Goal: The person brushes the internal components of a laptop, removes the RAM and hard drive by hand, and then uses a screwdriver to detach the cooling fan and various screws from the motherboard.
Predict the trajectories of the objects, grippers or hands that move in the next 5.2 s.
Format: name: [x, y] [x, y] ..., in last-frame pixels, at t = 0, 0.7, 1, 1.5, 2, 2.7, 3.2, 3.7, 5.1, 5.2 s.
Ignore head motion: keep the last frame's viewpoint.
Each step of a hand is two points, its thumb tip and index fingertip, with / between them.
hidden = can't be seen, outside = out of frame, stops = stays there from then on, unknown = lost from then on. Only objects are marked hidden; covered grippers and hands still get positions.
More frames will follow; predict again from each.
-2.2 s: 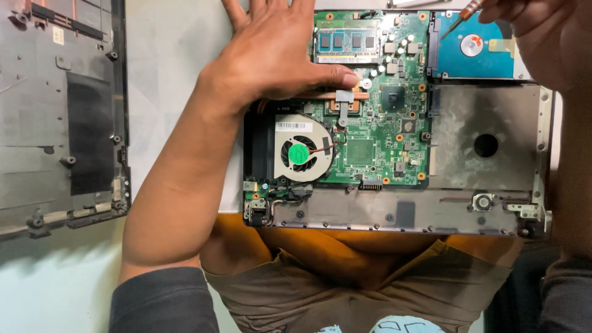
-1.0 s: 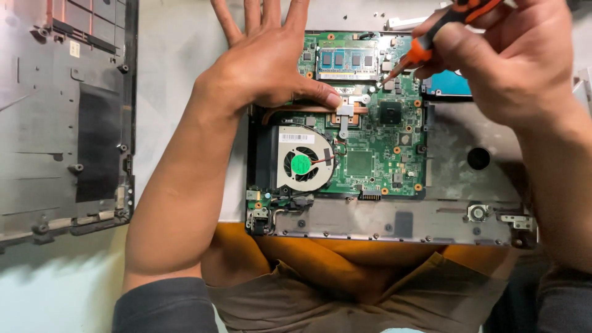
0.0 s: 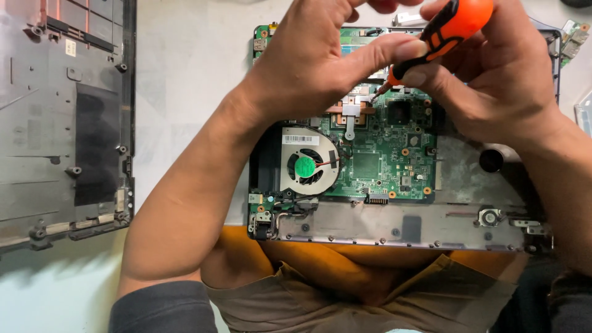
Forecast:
orange and black screwdriver: [433, 42] [420, 49] [452, 22] [469, 13] outside outside [493, 4] [490, 2] hidden hidden
left hand: [407, 52]/[405, 17] [393, 76]/[402, 12] [382, 108]/outside [376, 91]/[360, 20] outside [266, 27]/[256, 4] [262, 15]/[254, 7] [267, 11]/[257, 9] unknown
right hand: [418, 75]/[438, 15] [401, 92]/[397, 64] [441, 42]/[441, 22] [454, 40]/[463, 14] [466, 21]/outside [476, 20]/outside [474, 26]/outside [467, 33]/outside unknown

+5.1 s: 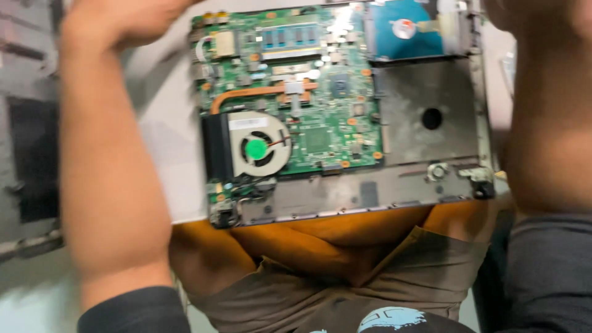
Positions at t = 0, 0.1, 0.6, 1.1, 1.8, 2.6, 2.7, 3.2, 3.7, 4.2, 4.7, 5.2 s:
orange and black screwdriver: hidden hidden hidden [528, 27] [538, 107] [501, 202] [471, 212] [446, 220] outside [551, 58] [565, 70] [563, 72]

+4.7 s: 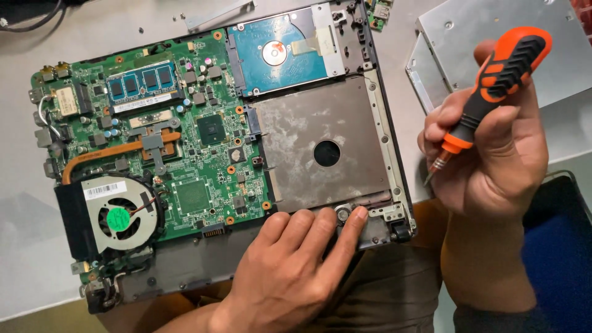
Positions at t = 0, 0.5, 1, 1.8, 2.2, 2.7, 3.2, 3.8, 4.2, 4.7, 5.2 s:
orange and black screwdriver: [481, 100] [482, 100] [411, 155] [398, 155] [396, 156] [392, 158] [394, 170] [396, 169] [396, 169] [397, 182] [403, 200]
left hand: [335, 249]/[357, 207] [346, 293]/[358, 280] [326, 285]/[331, 273] [334, 224]/[326, 204] [355, 203]/[357, 183] [347, 198]/[348, 176] [356, 209]/[357, 179] [356, 201]/[357, 188] [355, 199]/[358, 188] [356, 201]/[356, 191] [294, 225]/[288, 200]
right hand: [503, 123]/[481, 78] [497, 126]/[497, 83] [392, 193]/[448, 112] [376, 196]/[443, 117] [374, 201]/[439, 132] [382, 185]/[427, 119] [376, 216]/[441, 154] [387, 207]/[462, 151] [389, 217]/[457, 155] [413, 225]/[439, 167] [440, 225]/[439, 171]

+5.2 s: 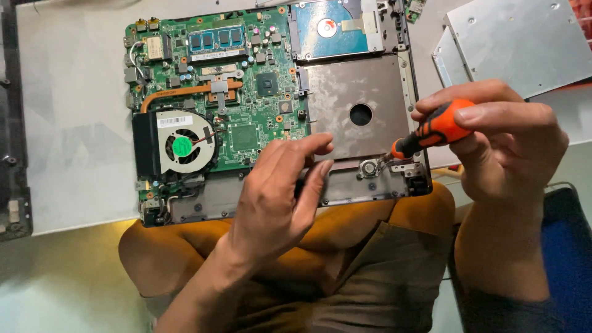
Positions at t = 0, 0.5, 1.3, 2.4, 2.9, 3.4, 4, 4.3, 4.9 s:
orange and black screwdriver: [429, 132] [429, 132] [450, 127] [420, 137] [410, 140] [412, 145] [409, 141] [407, 134] [414, 128]
left hand: [330, 165]/[330, 137] [326, 168]/[325, 149] [328, 169]/[328, 143] [334, 184]/[328, 146] [333, 204]/[333, 146] [333, 207]/[335, 151] [334, 208]/[335, 153] [357, 198]/[348, 138] [391, 159]/[404, 132]
right hand: [459, 149]/[461, 107] [423, 163]/[467, 102] [412, 154]/[497, 104] [405, 171]/[445, 111] [403, 158]/[433, 114] [402, 163]/[421, 121] [407, 164]/[416, 132] [403, 168]/[417, 118] [411, 157]/[429, 113]

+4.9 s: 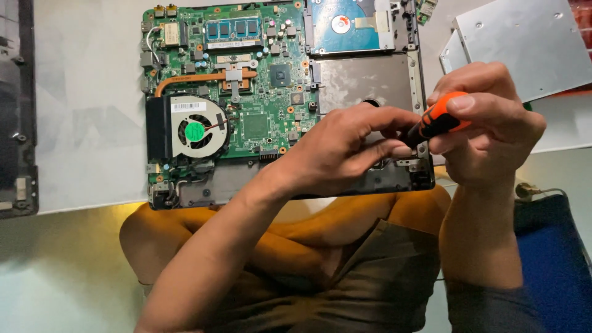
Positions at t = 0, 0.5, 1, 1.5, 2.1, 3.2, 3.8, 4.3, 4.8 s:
orange and black screwdriver: [432, 122] [428, 125] [434, 127] [436, 130] [433, 137] [437, 144] stops
left hand: [405, 153]/[420, 126] [410, 156]/[408, 131] [409, 152]/[422, 124] [413, 158]/[419, 130] [404, 159]/[426, 126] [414, 164]/[412, 139] [405, 161]/[422, 131] [412, 164]/[412, 138] [409, 161]/[427, 131]
right hand: [428, 150]/[449, 107] [450, 148]/[447, 108] [461, 183]/[461, 106] [425, 168]/[463, 104] [452, 154]/[456, 121] [455, 172]/[462, 116] [472, 151]/[465, 117] [439, 175]/[459, 118] [477, 151]/[468, 113]

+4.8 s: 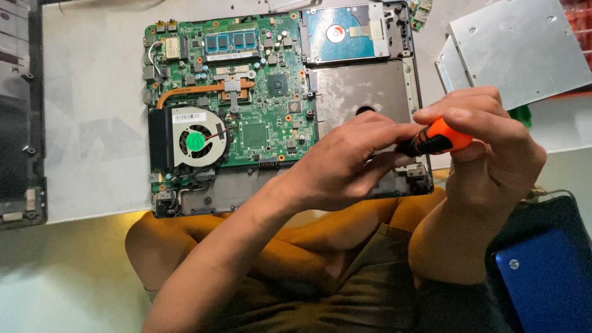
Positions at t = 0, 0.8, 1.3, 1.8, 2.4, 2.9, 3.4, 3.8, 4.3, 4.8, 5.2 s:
orange and black screwdriver: [429, 142] [431, 142] [431, 154] [429, 138] [422, 152] [422, 144] [430, 152] [428, 151] [428, 156] [431, 158] [432, 163]
left hand: [405, 163]/[420, 133] [403, 168]/[417, 137] [407, 171]/[406, 147] [407, 164]/[419, 133] [403, 168]/[401, 141] [397, 167]/[414, 135] [390, 170]/[427, 139] [403, 173]/[424, 141] [407, 174]/[411, 146] [408, 177]/[421, 150] [411, 182]/[421, 154]
right hand: [464, 149]/[455, 113] [466, 149]/[453, 121] [435, 192]/[446, 123] [462, 150]/[461, 127] [428, 186]/[445, 126] [453, 157]/[446, 127] [421, 184]/[458, 130] [448, 172]/[447, 139] [427, 187]/[450, 131] [449, 174]/[459, 136] [442, 180]/[459, 144]

